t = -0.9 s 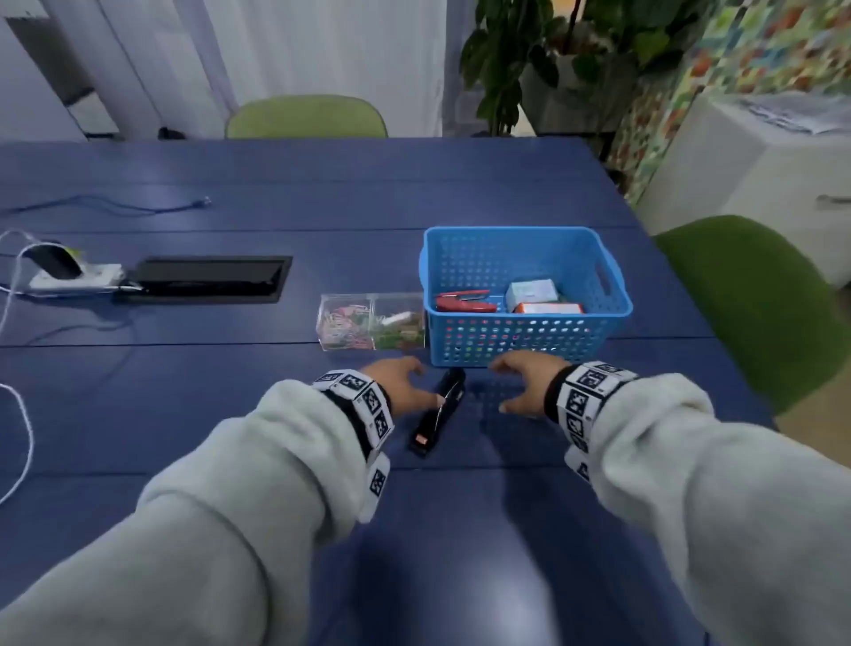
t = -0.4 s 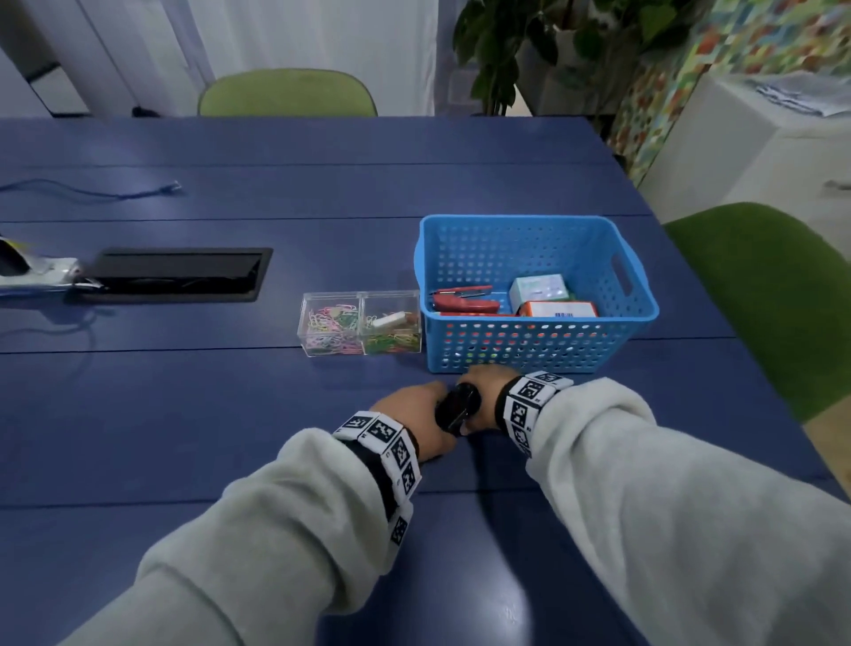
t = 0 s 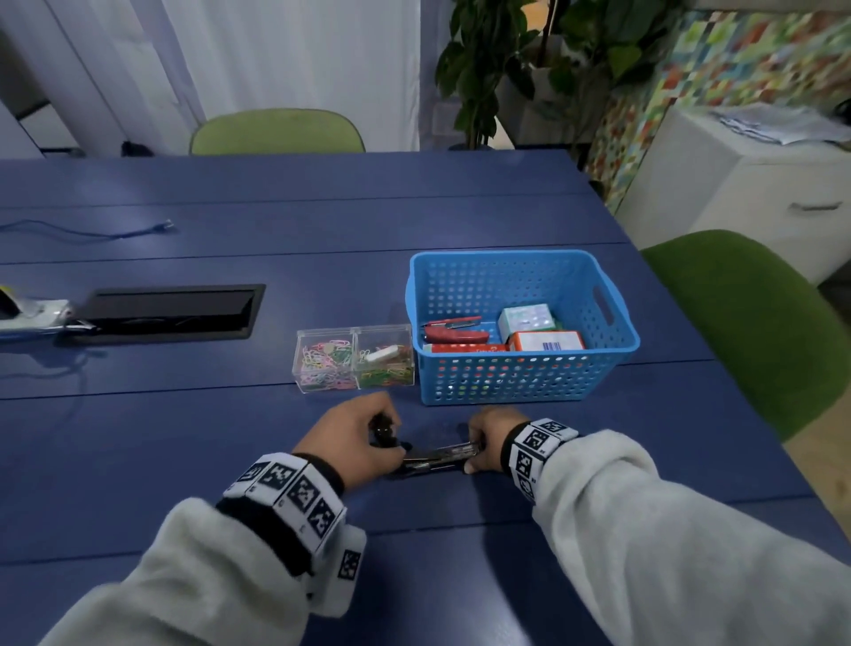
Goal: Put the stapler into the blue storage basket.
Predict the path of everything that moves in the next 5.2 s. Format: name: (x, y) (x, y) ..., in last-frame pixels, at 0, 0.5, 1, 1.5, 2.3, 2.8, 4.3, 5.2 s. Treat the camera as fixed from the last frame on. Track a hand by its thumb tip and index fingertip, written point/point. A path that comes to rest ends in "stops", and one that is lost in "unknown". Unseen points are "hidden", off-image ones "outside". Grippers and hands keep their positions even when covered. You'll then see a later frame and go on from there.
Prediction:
black stapler: (419, 457) (406, 462) (428, 460) (431, 462) (423, 468) (420, 468) (466, 451) (470, 457)
silver strip of staples: hidden hidden (516, 452) (517, 451) (458, 453) (450, 458) hidden hidden
left hand: (398, 452)/(393, 433) (343, 477)/(368, 449) (374, 476)/(417, 447) (371, 476)/(417, 447) (370, 475)/(418, 449) (373, 475)/(415, 443) (470, 464)/(472, 431) (461, 473)/(462, 441)
right hand: (465, 470)/(475, 449) (463, 468)/(477, 444) (518, 469)/(513, 424) (533, 459)/(535, 452) (472, 451)/(472, 447) (464, 457)/(466, 451) (457, 432)/(474, 434) (498, 487)/(476, 438)

